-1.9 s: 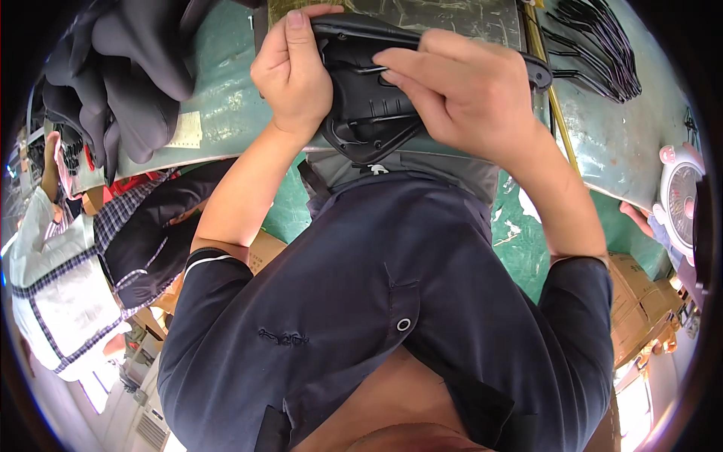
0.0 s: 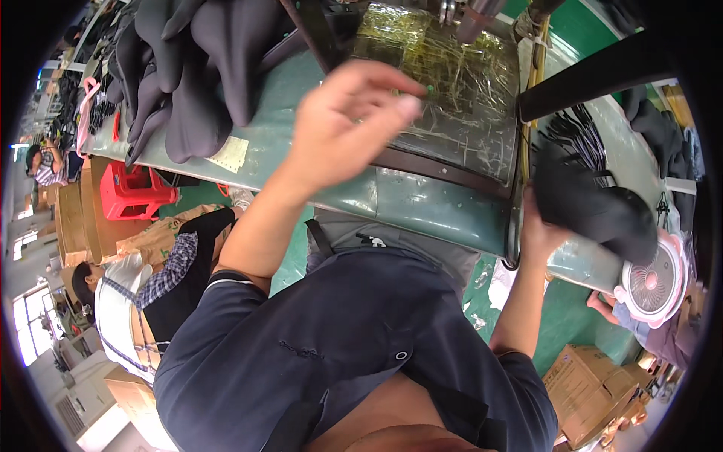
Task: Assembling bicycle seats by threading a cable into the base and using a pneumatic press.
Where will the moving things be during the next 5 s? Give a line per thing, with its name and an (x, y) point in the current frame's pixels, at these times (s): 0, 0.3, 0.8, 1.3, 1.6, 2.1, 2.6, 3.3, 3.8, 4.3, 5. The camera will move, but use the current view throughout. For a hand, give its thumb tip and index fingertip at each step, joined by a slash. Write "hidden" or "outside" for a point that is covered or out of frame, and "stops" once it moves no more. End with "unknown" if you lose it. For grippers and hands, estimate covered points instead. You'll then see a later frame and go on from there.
black bicycle seat: (593, 209) (633, 123) hidden hidden hidden hidden hidden hidden hidden hidden hidden
black bicycle seat: hidden (268, 33) (229, 81) (380, 147) (370, 158) (452, 178) (448, 179) (448, 182) (443, 186) (439, 176) (439, 112)
black bent metal seat rail: hidden hidden (573, 190) (573, 196) (572, 189) (578, 195) (465, 200) (456, 201) (445, 199) (443, 177) (437, 88)
left hand: (406, 111)/(409, 92) (288, 63)/(250, 49) (235, 111)/(244, 85) (381, 212)/(401, 194) (333, 117)/(332, 79) (418, 137)/(407, 105) (381, 105)/(401, 102) (374, 106)/(396, 103) (385, 109)/(399, 105) (398, 118)/(398, 100) (430, 120)/(414, 124)
right hand: (546, 185)/(551, 175) (634, 139)/(627, 134) (583, 212)/(591, 185) (580, 218)/(594, 188) (587, 214)/(593, 183) (587, 207)/(600, 180) (482, 199)/(483, 186) (468, 194)/(473, 188) (455, 189)/(462, 183) (454, 158)/(463, 148) (457, 115)/(474, 99)

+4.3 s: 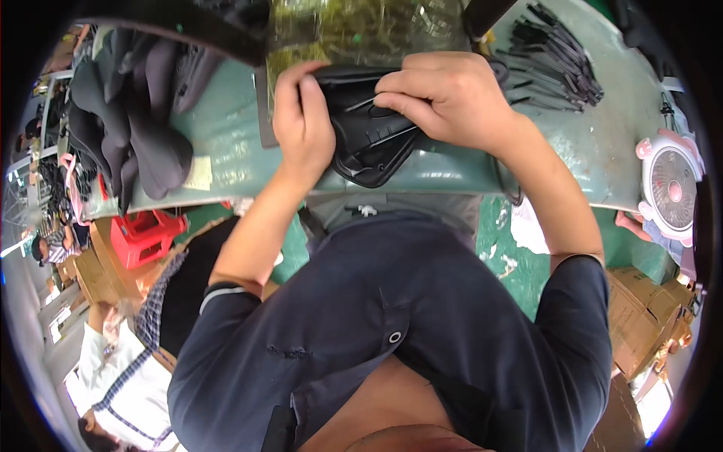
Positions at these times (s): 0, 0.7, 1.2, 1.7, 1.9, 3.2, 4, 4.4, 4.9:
black bicycle seat: (378, 119) (360, 58) (349, 28) (375, 43) (415, 103) hidden hidden hidden hidden
black bent metal seat rail: (384, 119) (354, 36) (346, 7) (382, 34) hidden hidden hidden hidden hidden
black bicycle seat: (156, 153) (156, 153) (156, 153) (156, 153) (156, 153) (208, 118) (319, 123) (361, 122) (360, 122)
black bent metal seat rail: hidden hidden hidden hidden hidden hidden (614, 127) (431, 123) (381, 134)
left hand: (320, 79)/(316, 63) (355, 69)/(341, 78) (336, 27)/(322, 30) (334, 52)/(316, 25) (367, 84)/(365, 55) (202, 135)/(183, 103) (321, 107)/(323, 73) (323, 78)/(313, 60) (265, 89)/(285, 75)
right hand: (382, 95)/(388, 81) (379, 53)/(390, 31) (355, 17)/outside (434, 34)/(434, 12) (464, 86)/(472, 40) (561, 126)/(571, 85) (598, 156)/(611, 125) (444, 146)/(441, 105) (390, 123)/(381, 111)

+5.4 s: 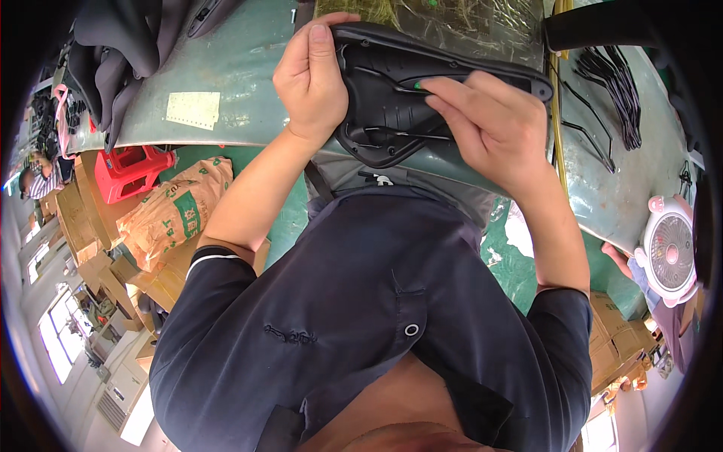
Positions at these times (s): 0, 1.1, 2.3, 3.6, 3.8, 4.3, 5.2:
black bicycle seat: (412, 96) (455, 0) hidden hidden hidden hidden hidden
black bent metal seat rail: (420, 113) outside hidden hidden hidden hidden hidden
black bicycle seat: (211, 14) (211, 14) (234, 10) (256, 72) (269, 69) (305, 65) (437, 100)
black bent metal seat rail: (589, 130) (589, 130) (589, 130) (369, 296) (275, 346) (232, 314) (458, 124)
left hand: (319, 25)/(344, 18) outside (230, 37)/(213, 29) (277, 124)/(306, 72) (265, 117)/(303, 61) (419, 120)/(457, 87) (361, 18)/(379, 13)
right hand: (431, 102)/(428, 85) outside (632, 85)/(632, 76) (377, 266)/(242, 272) (423, 271)/(331, 243) (440, 268)/(340, 237) (473, 116)/(474, 100)

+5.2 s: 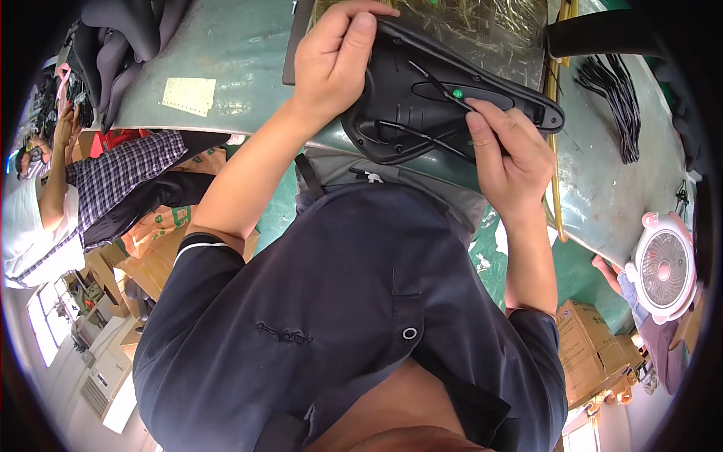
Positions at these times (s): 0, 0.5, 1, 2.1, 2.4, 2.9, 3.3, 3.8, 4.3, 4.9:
black bicycle seat: (429, 96) (423, 90) (438, 76) (436, 7) outside (445, 15) (535, 157) hidden hidden hidden
black bent metal seat rail: (450, 122) (423, 111) (448, 57) outside outside hidden hidden hidden hidden hidden
left hand: (358, 12)/(378, 9) (359, 11)/(385, 14) (400, 69)/(371, 13) outside outside outside (480, 87)/(480, 60) unknown
right hand: (465, 115)/(467, 99) (434, 100)/(441, 86) (472, 31)/(501, 5) (456, 10)/outside outside (479, 6)/outside (560, 102)/(568, 79) (653, 98)/(650, 92) (621, 137)/(636, 109) (632, 153)/(641, 132)

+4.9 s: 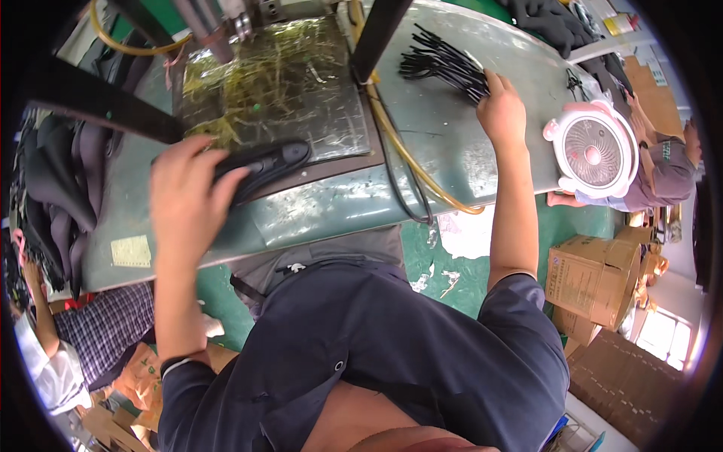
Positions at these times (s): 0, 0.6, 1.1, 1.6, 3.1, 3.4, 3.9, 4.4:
black bicycle seat: (243, 169) (286, 173) (285, 183) (279, 188) (278, 178) (256, 142) (252, 108) (250, 107)
black bent metal seat rail: (465, 77) (473, 92) (306, 194) (281, 196) (262, 190) (249, 138) (251, 90) (247, 81)
left hand: (232, 176)/(213, 152) (257, 156)/(233, 133) (205, 162)/(210, 148) (203, 160)/(214, 150) (260, 177)/(233, 175) (244, 155)/(223, 162) (240, 113)/(233, 127) (236, 104)/(218, 103)
right hand: (486, 93)/(481, 70) (472, 131)/(481, 98) (313, 180)/(310, 169) (284, 183)/(287, 173) (259, 174)/(266, 168) (266, 142)/(284, 82) (272, 119)/(273, 81) (252, 103)/(276, 54)

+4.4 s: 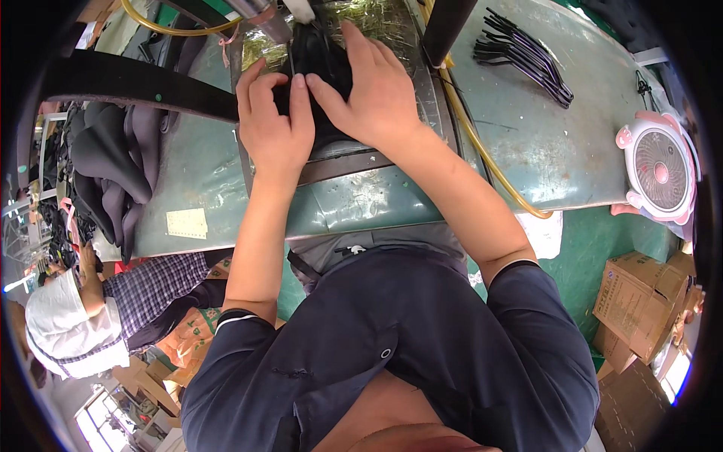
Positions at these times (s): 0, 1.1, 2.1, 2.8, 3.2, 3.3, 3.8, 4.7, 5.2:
black bicycle seat: (319, 85) outside hidden hidden hidden hidden hidden hidden hidden
black bicycle seat: hidden (124, 136) (272, 186) (344, 170) (349, 172) (344, 177) (338, 178) (311, 80) (341, 85)
black bent metal seat rail: hidden hidden (592, 78) (377, 187) (363, 192) (355, 191) (339, 184) (307, 54) hidden
left hand: (303, 80)/(283, 79) (158, 103)/(132, 100) (358, 169)/(335, 157) (278, 137)/(281, 120) (258, 139)/(278, 124) (256, 140)/(280, 126) (265, 133)/(288, 121) (302, 80)/(291, 90) (314, 95)/(289, 71)
right hand: (320, 81)/(346, 29) (552, 21)/(578, 28) (579, 111)/(588, 88) (394, 173)/(382, 159) (376, 181)/(364, 168) (366, 176)/(353, 163) (350, 165)/(339, 159) (323, 71)/(332, 39) (378, 64)/(379, 37)

